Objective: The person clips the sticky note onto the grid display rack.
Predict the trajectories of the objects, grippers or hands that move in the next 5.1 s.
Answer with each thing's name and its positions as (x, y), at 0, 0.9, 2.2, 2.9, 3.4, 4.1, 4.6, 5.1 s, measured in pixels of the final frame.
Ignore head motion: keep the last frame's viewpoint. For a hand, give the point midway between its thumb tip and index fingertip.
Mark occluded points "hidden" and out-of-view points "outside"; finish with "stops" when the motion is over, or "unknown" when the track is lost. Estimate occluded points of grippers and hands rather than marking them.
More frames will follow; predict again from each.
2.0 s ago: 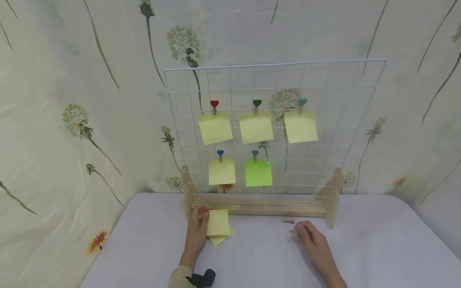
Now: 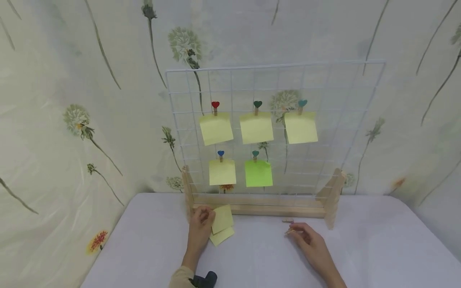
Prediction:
pale yellow sticky note: (222, 218) (237, 221) (272, 220) (291, 215) (298, 209) (303, 198) (298, 184) (296, 177)
wooden clip with yellow heart: (291, 231) (292, 229) (299, 218) (310, 204) (318, 197) (322, 178) (316, 171) (313, 170)
left hand: (224, 210) (238, 210) (273, 207) (287, 202) (295, 195) (300, 184) (298, 171) (295, 166)
right hand: (297, 226) (298, 223) (308, 213) (317, 200) (328, 192) (330, 176) (327, 169) (323, 167)

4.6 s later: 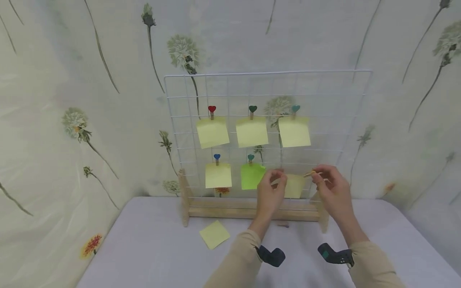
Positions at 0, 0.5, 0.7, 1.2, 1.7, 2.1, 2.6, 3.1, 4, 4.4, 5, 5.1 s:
pale yellow sticky note: (292, 186) (290, 180) stops
wooden clip with yellow heart: (310, 174) (307, 173) (305, 170) (298, 163) (294, 161) (292, 162) (291, 161) stops
left hand: (292, 174) (289, 169) (288, 167) stops
right hand: (320, 172) (316, 170) (314, 168) (307, 162) (303, 159) (300, 159) (299, 159) (298, 157) stops

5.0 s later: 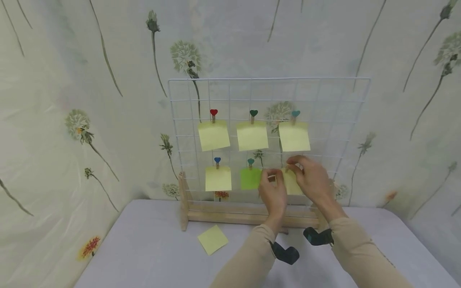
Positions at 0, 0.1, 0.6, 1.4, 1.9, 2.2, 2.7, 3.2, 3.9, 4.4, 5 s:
left hand: (286, 170) (286, 170) (286, 170) (285, 171) (284, 172) (283, 173) (281, 177) (280, 180) (272, 185) (263, 187) (254, 193)
right hand: (295, 162) (295, 162) (295, 160) (294, 160) (295, 161) (298, 163) (302, 170) (304, 180) (301, 192) (296, 205) (292, 213)

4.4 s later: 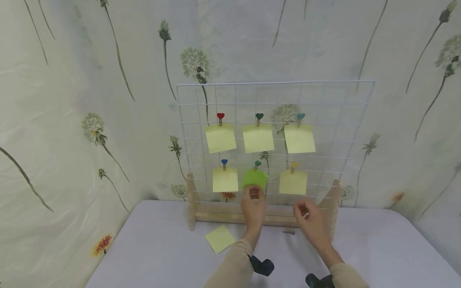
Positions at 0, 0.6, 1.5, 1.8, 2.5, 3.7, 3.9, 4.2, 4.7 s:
pale yellow sticky note: (220, 238) (220, 238) (220, 238) (220, 238) (220, 238) (224, 231) (224, 231) (225, 232) (225, 227)
left hand: (269, 188) (260, 193) (243, 208) (240, 210) (234, 217) (233, 224) (233, 224) (232, 221) (230, 219)
right hand: (302, 205) (298, 213) (297, 219) (299, 221) (302, 223) stops

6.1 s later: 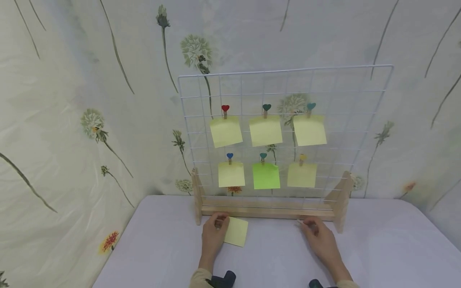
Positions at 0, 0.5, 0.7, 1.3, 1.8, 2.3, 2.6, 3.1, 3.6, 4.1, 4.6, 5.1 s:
pale yellow sticky note: (236, 231) (235, 228) (235, 225) (236, 223) (234, 211) (217, 202) (212, 200) (204, 192) (203, 178) (206, 171) (206, 169) (205, 166)
wooden clip with purple heart: (302, 222) (309, 221) (310, 223) (308, 224) (308, 224) (306, 224) (298, 222) (284, 209) (268, 196) (255, 184) (247, 177) (232, 170)
left hand: (238, 214) (236, 212) (235, 211) (235, 211) (233, 209) (229, 210) (227, 204) (221, 195) (222, 182) (224, 176) (225, 172) (224, 169)
right hand: (309, 220) (314, 217) (313, 217) (313, 217) (313, 217) (311, 218) (305, 216) (292, 205) (276, 192) (263, 181) (256, 174) (241, 168)

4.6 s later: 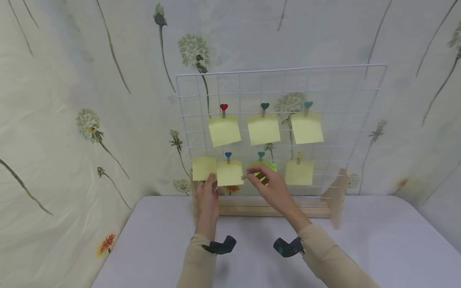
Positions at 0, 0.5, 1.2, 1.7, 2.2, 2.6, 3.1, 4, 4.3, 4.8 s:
pale yellow sticky note: (205, 169) (204, 166) (203, 160) stops
wooden clip with purple heart: (246, 176) (231, 169) (219, 154) (212, 145) stops
left hand: (223, 172) (222, 168) (221, 163) (223, 161) stops
right hand: (255, 172) (240, 167) (228, 151) (222, 143) (220, 141) stops

